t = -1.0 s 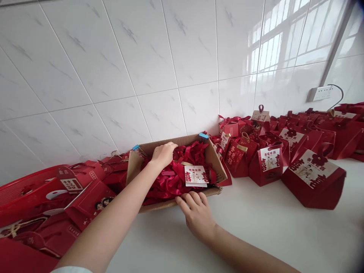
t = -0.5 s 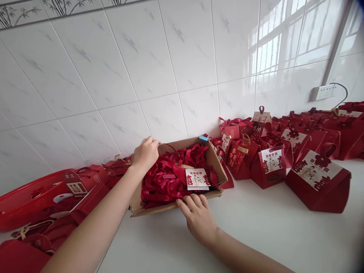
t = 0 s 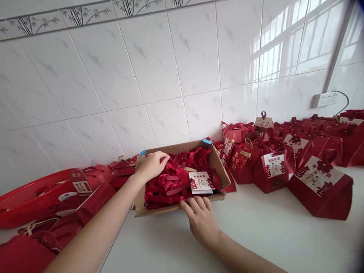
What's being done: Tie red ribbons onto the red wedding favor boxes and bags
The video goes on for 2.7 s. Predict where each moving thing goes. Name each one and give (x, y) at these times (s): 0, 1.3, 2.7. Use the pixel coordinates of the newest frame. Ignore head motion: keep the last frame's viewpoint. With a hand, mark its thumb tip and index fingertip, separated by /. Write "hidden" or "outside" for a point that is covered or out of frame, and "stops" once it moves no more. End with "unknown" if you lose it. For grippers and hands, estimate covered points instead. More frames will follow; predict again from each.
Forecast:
left hand: (170, 159)/(170, 159) (175, 167)/(173, 163) (136, 197)/(129, 193)
right hand: (192, 211)/(181, 202) (188, 211)/(180, 200) (180, 175)/(177, 172)

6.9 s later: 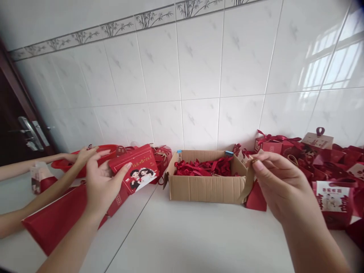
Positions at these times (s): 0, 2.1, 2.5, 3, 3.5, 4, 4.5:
gold handle strap: (249, 180) (239, 163) (236, 167) (196, 165) (216, 200) (218, 191) (225, 198)
red favor box with cartoon couple: (135, 171) (271, 164) (265, 167) (242, 182) (237, 171) (242, 168) (247, 163)
left hand: (131, 163)/(112, 150) (235, 167)/(218, 150) (234, 176)/(231, 171) (191, 158)/(177, 149) (216, 189)/(229, 184) (229, 184)/(235, 183) (227, 196)/(238, 176)
right hand: (257, 165)/(258, 160) (253, 159)/(272, 162) (258, 156)/(275, 160) (233, 189)/(244, 186) (238, 197)/(246, 198) (241, 198)/(250, 197) (246, 190)/(253, 195)

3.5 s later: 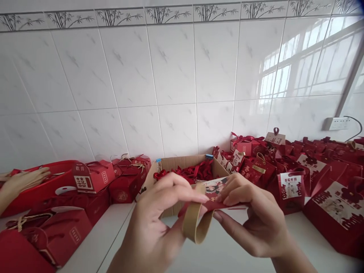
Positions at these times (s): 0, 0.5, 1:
gold handle strap: (196, 224) (198, 212) (206, 219)
red favor box with cartoon couple: (213, 196) (217, 193) (219, 184)
left hand: (195, 209)/(208, 201) (208, 200)/(215, 199) (208, 215)/(217, 190)
right hand: (219, 212)/(228, 214) (222, 213)/(231, 213) (226, 203)/(233, 211)

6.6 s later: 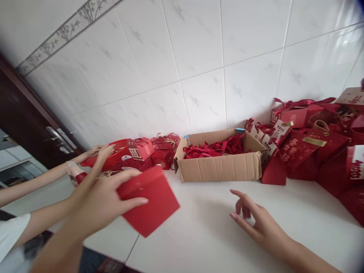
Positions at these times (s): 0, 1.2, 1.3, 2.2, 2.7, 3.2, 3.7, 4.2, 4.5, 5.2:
cardboard box of red ribbons: (219, 157) (219, 157) (213, 153) (211, 156) (210, 156) (201, 157) stops
plain red favor box: hidden (252, 214) (257, 214) (260, 218) (263, 219) (267, 218) (251, 212) (248, 213) stops
white wedding card tag: hidden hidden hidden (239, 162) (241, 163) (249, 205) (246, 199) (250, 203) stops
right hand: (233, 213)/(228, 193) (260, 189)/(257, 191) (263, 184)/(256, 182) (255, 191)/(243, 181) (255, 190)/(247, 187) (260, 184)/(261, 185) (274, 187)/(271, 188) (257, 193)/(261, 191) (255, 194)/(261, 194) (249, 201)/(249, 197)

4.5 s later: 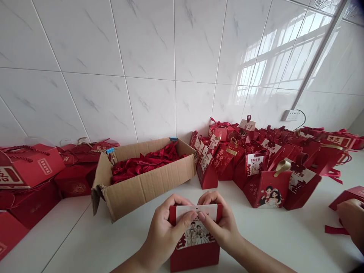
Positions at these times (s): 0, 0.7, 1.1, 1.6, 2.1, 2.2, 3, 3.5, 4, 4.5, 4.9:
cardboard box of red ribbons: (146, 176) (146, 176) (147, 172) (149, 178) (150, 186) (149, 187) (153, 188) (151, 189) (143, 178) stops
plain red favor box: (195, 238) (194, 237) (195, 232) (209, 242) (204, 243) (204, 243) (207, 251) (201, 236) (198, 184) (198, 180) (194, 229)
white wedding card tag: (196, 225) (194, 226) (196, 222) (210, 234) (205, 240) (204, 241) (204, 247) (196, 231) (195, 170) (196, 172) (197, 228)
dark red handle strap: hidden hidden hidden hidden hidden hidden (166, 178) (145, 153) (137, 206) (152, 202) (155, 214)
left hand: (195, 210)/(189, 211) (190, 212)/(187, 213) (153, 176)/(153, 164) (139, 216)/(142, 225) (138, 210)/(134, 222) (136, 204)/(134, 213) (163, 169)/(157, 171) (161, 151)/(161, 146) (155, 190)/(155, 186) (149, 180)/(152, 180) (158, 188)/(157, 190)
right hand: (201, 212)/(205, 211) (195, 222)/(195, 217) (197, 214)/(199, 209) (206, 220)/(191, 197) (202, 238)/(192, 223) (202, 238)/(194, 225) (202, 239)/(182, 200) (192, 220)/(180, 202) (193, 161)/(190, 156) (201, 171)/(195, 165) (209, 253)/(201, 239)

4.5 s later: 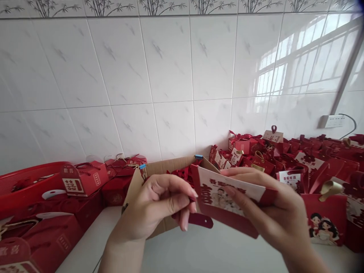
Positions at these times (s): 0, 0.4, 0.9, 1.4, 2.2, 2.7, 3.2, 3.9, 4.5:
plain red favor box: (230, 201) (234, 250) (226, 259) (218, 263) (216, 224) (222, 231) (222, 233) stops
white wedding card tag: (227, 193) (236, 250) (229, 261) (224, 263) (213, 208) (221, 221) stops
dark red handle strap: (196, 219) (198, 230) (198, 217) (196, 209) hidden hidden hidden (224, 219) (214, 211)
left hand: (190, 198)/(194, 199) (197, 206)/(197, 208) (199, 201)/(200, 200) (197, 192)/(197, 191) (203, 209)/(212, 210) (214, 212)/(220, 215) (220, 213)/(229, 220) (219, 211)/(227, 217) (220, 214)/(219, 217)
right hand: (232, 192)/(226, 186) outside/(243, 262) outside/(232, 261) outside/(226, 260) (213, 199)/(218, 201) (220, 215)/(221, 212) (220, 216)/(219, 213) (220, 220)/(219, 215) (219, 220)/(219, 217)

